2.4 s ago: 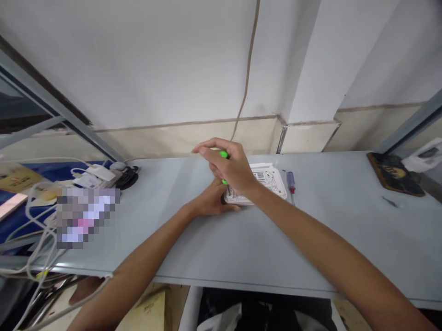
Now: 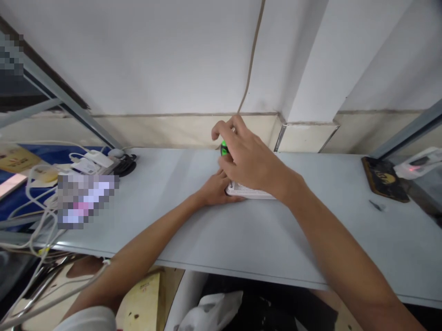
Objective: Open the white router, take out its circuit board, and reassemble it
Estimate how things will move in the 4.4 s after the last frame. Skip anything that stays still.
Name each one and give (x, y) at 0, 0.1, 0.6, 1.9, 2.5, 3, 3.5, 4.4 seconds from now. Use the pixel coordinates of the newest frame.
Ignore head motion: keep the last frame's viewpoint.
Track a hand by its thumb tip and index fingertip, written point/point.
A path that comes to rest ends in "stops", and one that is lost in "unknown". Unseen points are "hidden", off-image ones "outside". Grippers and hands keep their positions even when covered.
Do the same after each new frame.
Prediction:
white router: (251, 187) (248, 188) (258, 176) (259, 185) (250, 182) (252, 185) stops
green and black screwdriver: (226, 160) (221, 160) hidden (226, 168) (227, 160) (230, 162) (229, 162) (223, 169)
right hand: (229, 152)/(212, 143) (219, 157)/(205, 142) (214, 148)/(213, 151) (215, 163)/(224, 155) (227, 140)/(230, 147) (232, 149)/(215, 133) (231, 158)/(207, 141) (215, 160)/(210, 152)

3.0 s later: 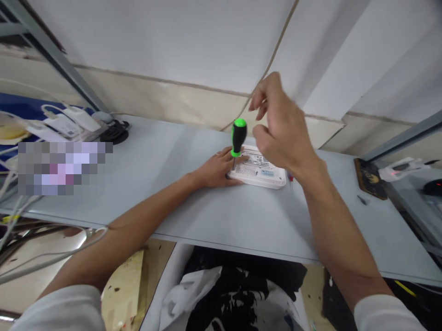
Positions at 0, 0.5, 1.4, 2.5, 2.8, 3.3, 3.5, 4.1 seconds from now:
green and black screwdriver: (238, 143) (236, 143) (243, 143) (245, 142) (257, 126) (263, 122) (258, 125) (241, 142)
left hand: (241, 183)/(248, 157) (241, 183)/(247, 159) (241, 185)/(248, 157) (242, 185)/(247, 157) (238, 182)/(244, 166) (239, 170)/(237, 170) (235, 158)/(236, 153) (235, 161)/(231, 158)
right hand: (259, 122)/(245, 101) (257, 131)/(235, 107) (236, 132)/(230, 123) (232, 136)/(226, 125) (249, 115)/(245, 102) (252, 110)/(259, 100) (250, 117)/(246, 105) (227, 136)/(234, 129)

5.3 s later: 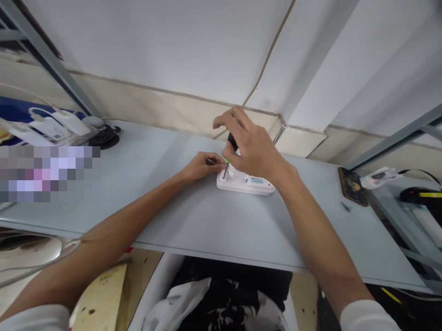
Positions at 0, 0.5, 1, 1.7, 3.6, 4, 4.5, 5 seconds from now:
green and black screwdriver: (230, 151) (229, 150) (227, 153) (229, 147) (219, 145) (216, 150) (217, 154) (222, 150)
right hand: (224, 141)/(210, 131) (226, 141)/(211, 129) (216, 144)/(216, 135) (226, 133)/(222, 136) (216, 139)/(214, 113) (234, 126)/(226, 115) (247, 119)/(241, 116) (253, 121)/(248, 118)

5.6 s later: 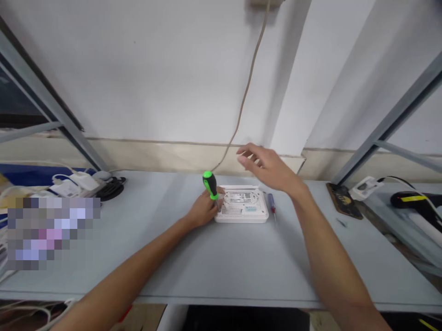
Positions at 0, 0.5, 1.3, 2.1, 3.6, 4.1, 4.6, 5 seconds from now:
green and black screwdriver: (211, 188) (223, 176) (242, 165) (291, 201) (280, 207) stops
left hand: (223, 199)/(226, 195) (223, 199)/(227, 197) (232, 204)/(232, 207) (232, 207)/(237, 203) (245, 216)/(240, 220) (233, 209)/(232, 200) (229, 207)/(232, 198) (227, 208)/(231, 200)
right hand: (239, 162)/(236, 158) (219, 179)/(215, 167) (237, 157)/(246, 140) (284, 185)/(286, 182) (245, 220)/(246, 223) (287, 185)/(287, 186) (272, 192)/(269, 188) (281, 191)/(277, 187)

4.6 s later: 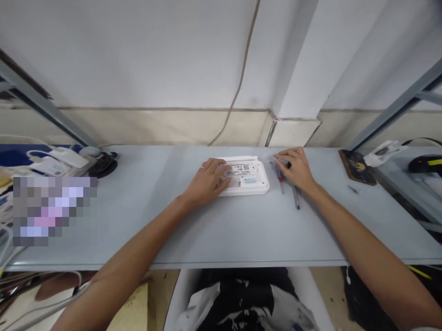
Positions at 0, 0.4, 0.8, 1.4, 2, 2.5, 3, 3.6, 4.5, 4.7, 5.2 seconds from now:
small purple and red screwdriver: (280, 177) (280, 177) (280, 177) (278, 166) (282, 160) (274, 162) (271, 188) (279, 188) (287, 173) (282, 179) (286, 174)
left hand: (229, 178)/(231, 169) (227, 180)/(231, 171) (229, 181)/(232, 171) (221, 182)/(228, 168) (221, 175)/(225, 162) stops
right hand: (275, 160)/(271, 157) (284, 159)/(280, 155) (286, 167)/(283, 169) (277, 166)/(281, 171) (280, 154)/(287, 144) (272, 163)/(276, 151) (268, 188)/(269, 192) (279, 183)/(283, 188) (280, 173)/(282, 174) stops

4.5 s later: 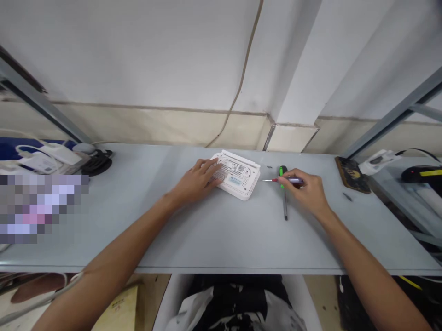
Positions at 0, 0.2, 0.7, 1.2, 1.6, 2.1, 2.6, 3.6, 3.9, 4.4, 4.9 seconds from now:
small purple and red screwdriver: (285, 181) (281, 186) (284, 182) (280, 180) (271, 168) (271, 170) (271, 169) (268, 174) (265, 176) (265, 208) (278, 198)
right hand: (278, 180)/(280, 181) (276, 183)/(278, 186) (279, 181)/(280, 183) (274, 176)/(279, 184) (262, 167)/(273, 173) (262, 173)/(273, 178) (261, 171)/(273, 175) (258, 175)/(268, 182) (256, 181)/(266, 185) (270, 214)/(262, 206) (272, 199)/(273, 197)

